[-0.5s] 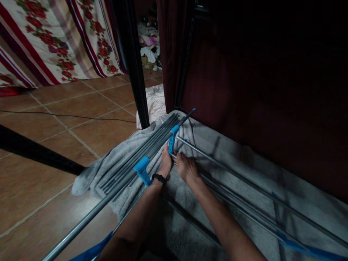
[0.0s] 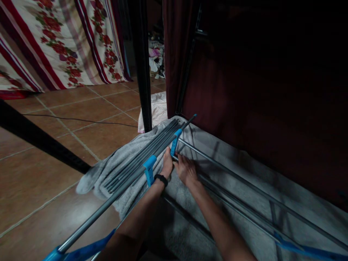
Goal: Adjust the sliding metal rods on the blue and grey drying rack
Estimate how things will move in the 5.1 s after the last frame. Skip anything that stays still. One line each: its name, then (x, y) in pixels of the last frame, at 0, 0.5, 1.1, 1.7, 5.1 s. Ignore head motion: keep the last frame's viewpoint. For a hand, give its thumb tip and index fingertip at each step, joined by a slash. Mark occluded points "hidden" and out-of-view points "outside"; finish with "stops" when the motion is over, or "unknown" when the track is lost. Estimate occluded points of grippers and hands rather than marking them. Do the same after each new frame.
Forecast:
blue and grey drying rack: (198, 202) (200, 206) (200, 204) (200, 205) (214, 213)
right hand: (175, 162)/(177, 158) (204, 159)/(203, 158) (205, 159)/(203, 162) (205, 158)/(203, 160) (244, 187)/(237, 178)

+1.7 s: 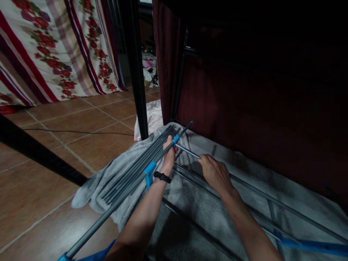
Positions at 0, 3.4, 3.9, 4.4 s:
blue and grey drying rack: (198, 207) (213, 214) (234, 225) (247, 232)
right hand: (200, 161)/(199, 163) (238, 185)/(232, 178) (259, 194)/(248, 177) outside

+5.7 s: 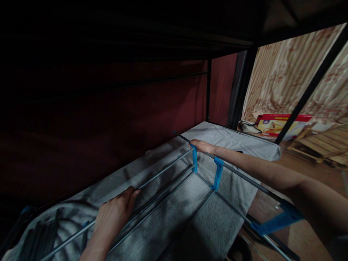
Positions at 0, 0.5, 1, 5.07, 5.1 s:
blue and grey drying rack: (171, 210) (171, 214) (169, 221) (162, 234) (162, 234)
right hand: (189, 143)/(188, 147) (189, 144)/(189, 148) (190, 143)/(188, 148) (174, 230)/(169, 233) (174, 230)/(170, 233)

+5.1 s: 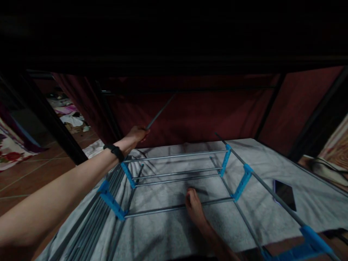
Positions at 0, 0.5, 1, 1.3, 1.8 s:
loose grey metal rod: (158, 115) (196, 152) (176, 191) (175, 188) (173, 189)
left hand: (157, 126)/(151, 131) (173, 170)/(173, 169) (169, 194)/(170, 194) (167, 190)/(168, 189) (159, 194)/(160, 194)
right hand: (189, 197)/(185, 196) (202, 190)/(200, 189) (216, 183)/(218, 181) (217, 179)/(219, 181) (220, 181)/(220, 180)

